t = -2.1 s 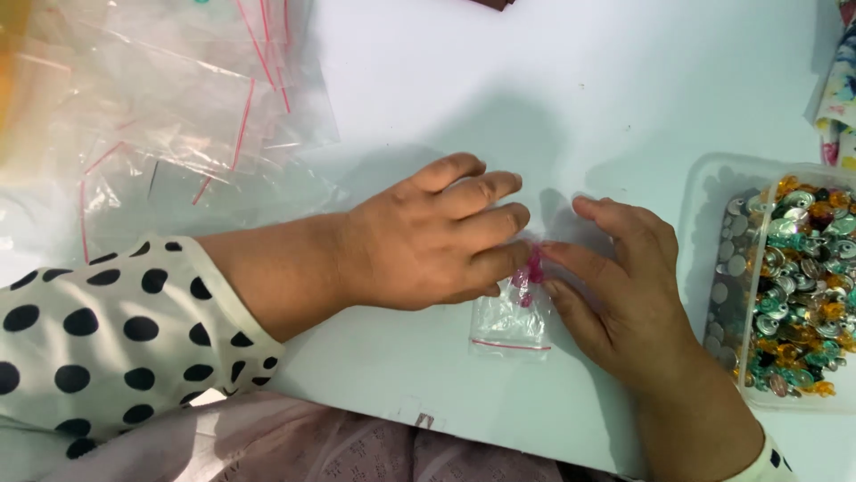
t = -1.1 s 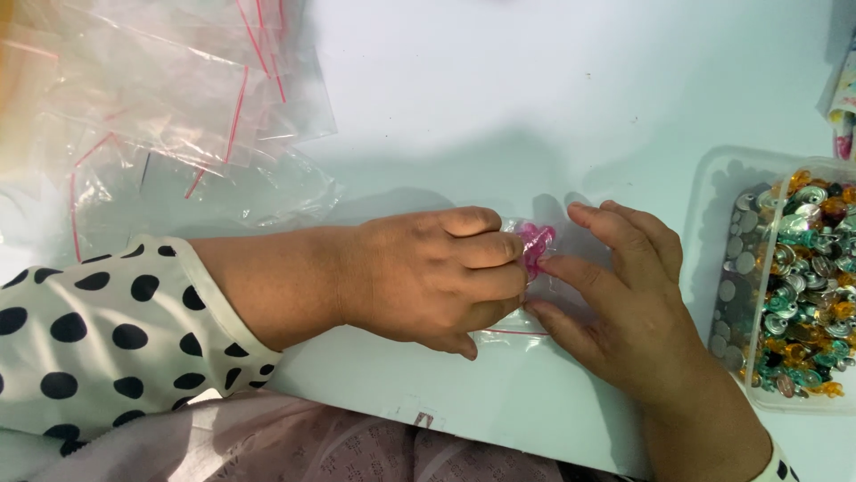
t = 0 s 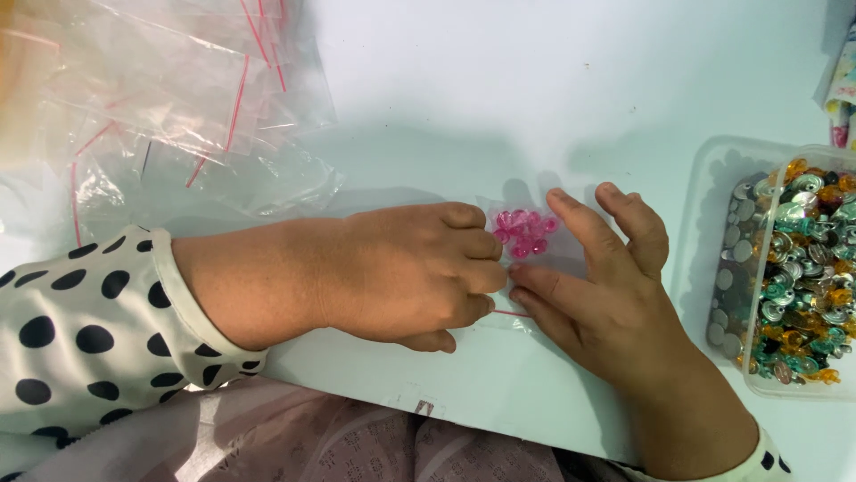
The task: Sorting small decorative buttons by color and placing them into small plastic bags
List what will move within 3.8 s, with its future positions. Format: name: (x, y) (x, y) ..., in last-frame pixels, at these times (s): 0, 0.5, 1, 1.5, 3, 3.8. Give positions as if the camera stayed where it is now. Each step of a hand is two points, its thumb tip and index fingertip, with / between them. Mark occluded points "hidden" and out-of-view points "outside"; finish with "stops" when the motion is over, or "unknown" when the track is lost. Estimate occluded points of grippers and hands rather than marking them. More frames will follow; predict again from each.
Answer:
small zip bag of pink buttons: (522, 262) (515, 245) (501, 350) (503, 344) (68, 291) outside
left hand: (445, 342)/(470, 300) (450, 348)/(467, 308) (451, 472)/(471, 444) (480, 465)/(477, 444) outside outside
right hand: (517, 282)/(519, 277) (522, 294)/(538, 267) (506, 453)/(526, 443) (496, 433)/(495, 431) outside (51, 250)/(58, 228)

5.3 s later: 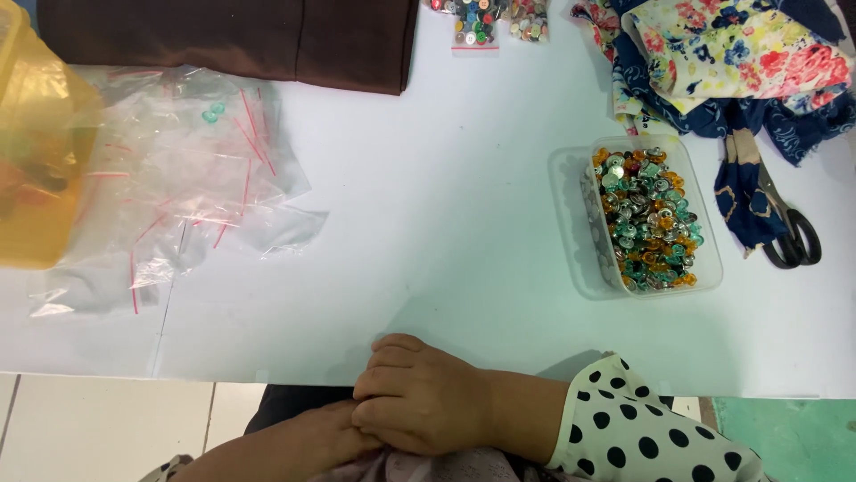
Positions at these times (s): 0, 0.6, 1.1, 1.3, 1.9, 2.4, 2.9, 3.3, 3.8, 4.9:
empty clear zip bag with red strip: hidden hidden hidden hidden (275, 217) (258, 221) (382, 169) (472, 151) (456, 158) (481, 162)
right hand: (368, 412)/(369, 419) (447, 193)/(435, 184) (459, 213)/(449, 194) (565, 159)/(567, 140) (470, 212)/(473, 191) (296, 234)/(294, 216) (436, 187)/(434, 189) (498, 163)/(505, 141) (490, 161)/(493, 162) (509, 164)/(509, 165)

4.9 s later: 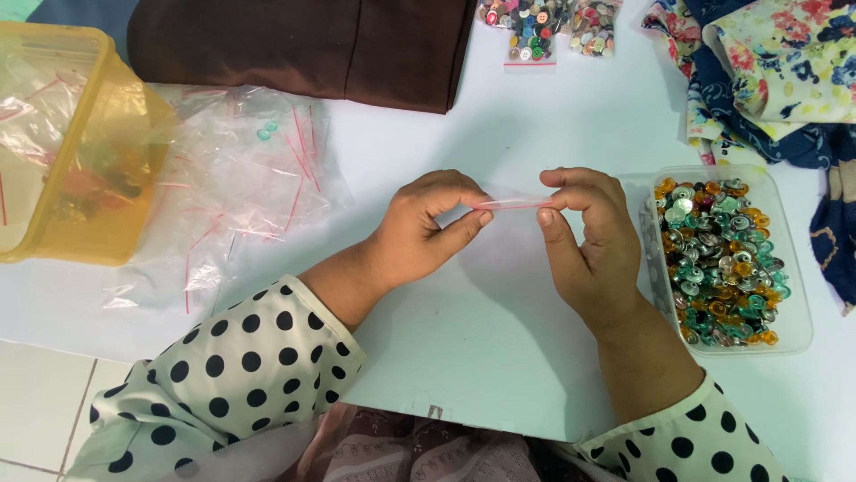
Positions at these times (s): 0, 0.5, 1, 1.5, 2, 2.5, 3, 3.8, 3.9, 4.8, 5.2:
empty clear zip bag with red strip: (512, 209) (497, 192) (500, 216) (508, 220) (496, 234) (491, 236) (466, 219) (346, 163) stops
left hand: (489, 211)/(490, 208) (482, 200)/(472, 206) (477, 204)/(465, 229) (501, 225)/(480, 227) (489, 255)/(515, 198) (503, 244)/(505, 209) (472, 238)/(479, 189) (412, 213)/(405, 141) (467, 240)/(470, 180) (681, 338)/(725, 242) (668, 353)/(716, 222)
right hand: (547, 207)/(547, 209) (536, 217)/(543, 198) (517, 234)/(519, 231) (513, 223)/(509, 221) (488, 243)/(497, 224) (483, 242)/(494, 235) (581, 227)/(578, 219) (564, 264)/(560, 244) (645, 246)/(636, 224) (765, 220)/(773, 185) (661, 306)/(650, 267)

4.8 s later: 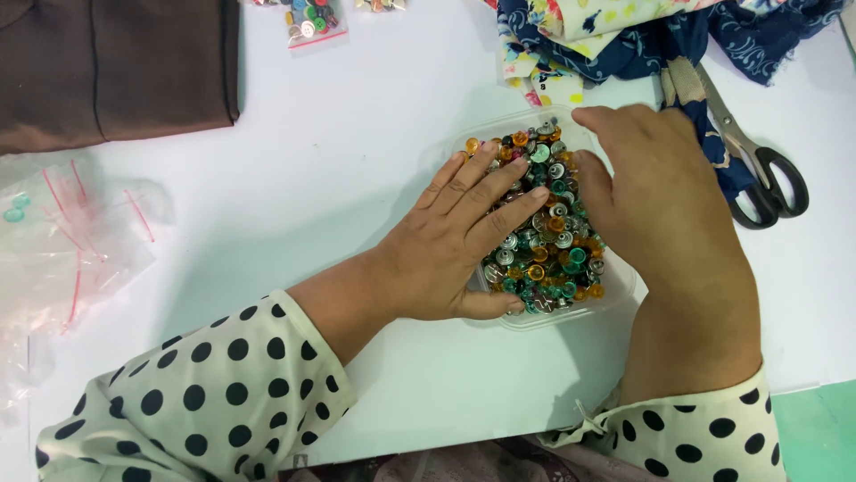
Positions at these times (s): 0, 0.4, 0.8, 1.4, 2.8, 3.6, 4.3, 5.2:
left hand: (526, 306)/(538, 195) (518, 324)/(516, 179) (524, 317)/(524, 180) (514, 308)/(508, 173) (476, 186)/(492, 173) (508, 199)/(513, 167) (486, 191)/(514, 175) (526, 300)/(534, 177)
right hand: (575, 157)/(576, 117) (500, 277)/(475, 241) (521, 195)/(519, 164) (520, 202)/(498, 203) (546, 172)/(503, 160) (602, 163)/(549, 142) (564, 176)/(517, 176) (579, 265)/(557, 195)

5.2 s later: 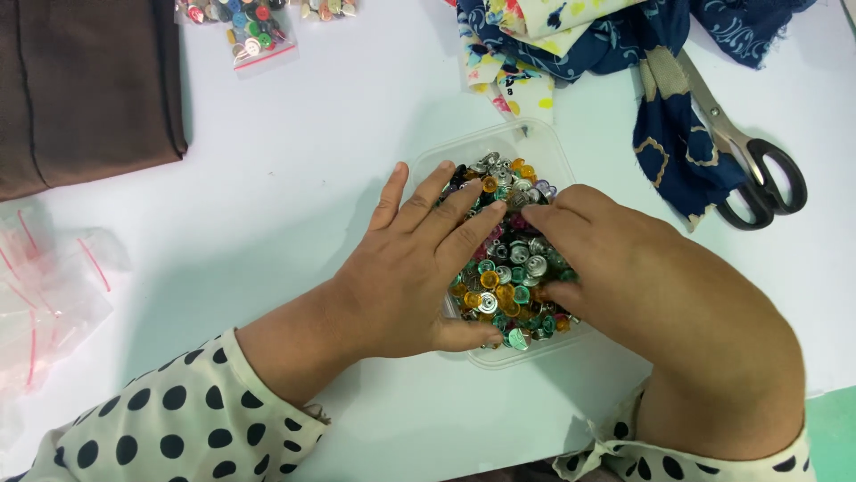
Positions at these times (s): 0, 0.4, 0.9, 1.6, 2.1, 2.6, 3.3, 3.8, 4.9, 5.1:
left hand: (500, 338)/(500, 206) (500, 329)/(497, 202) (500, 336)/(490, 186) (494, 331)/(490, 187) (512, 329)/(499, 239) (508, 326)/(490, 260) (504, 317)/(489, 222) (502, 323)/(503, 210) (502, 328)/(496, 195) (504, 323)/(502, 203)
right hand: (558, 293)/(530, 219) (543, 222)/(499, 177) (483, 266)/(464, 252) (625, 219)/(619, 207) (619, 213)/(609, 203) (553, 260)/(536, 260) (543, 261)/(501, 260) (523, 324)/(518, 267) (547, 258)/(528, 223) (592, 211)/(570, 194)

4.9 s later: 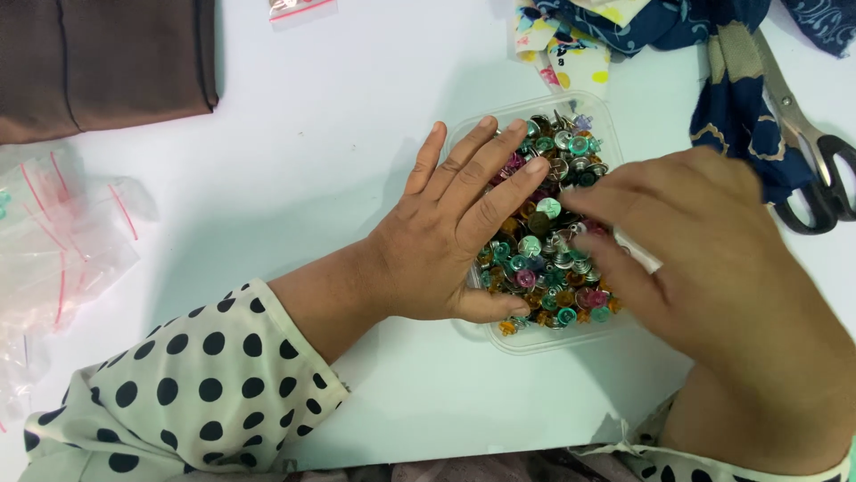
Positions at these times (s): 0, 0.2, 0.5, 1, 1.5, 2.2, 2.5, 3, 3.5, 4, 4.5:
pink translucent button: hidden (595, 234) (595, 234) (600, 231) hidden hidden hidden (309, 295) stops
pink translucent button: (526, 278) (526, 278) (526, 278) (526, 278) (412, 292) (282, 308) (279, 305) stops
pink translucent button: hidden hidden hidden hidden (502, 157) (502, 157) (502, 157) (502, 157) (502, 157) (514, 158) (273, 254)
left hand: (531, 311)/(539, 170) (533, 307)/(544, 180) (533, 304)/(542, 232) (538, 289)/(554, 240) (540, 259)/(532, 235) (288, 313)/(273, 304) (291, 292)/(277, 287) (281, 307)/(269, 281) (456, 238)/(463, 231) (494, 156)/(490, 158) (277, 254)/(283, 250)
right hand: (587, 242)/(570, 203) (641, 195)/(619, 176) (597, 255)/(592, 210) (603, 241)/(588, 229) (545, 251)/(536, 240) (304, 348)/(304, 345) (287, 297)/(282, 294) (299, 367)/(294, 351) (575, 314)/(588, 296) (576, 303)/(574, 289) (354, 348)/(335, 340)

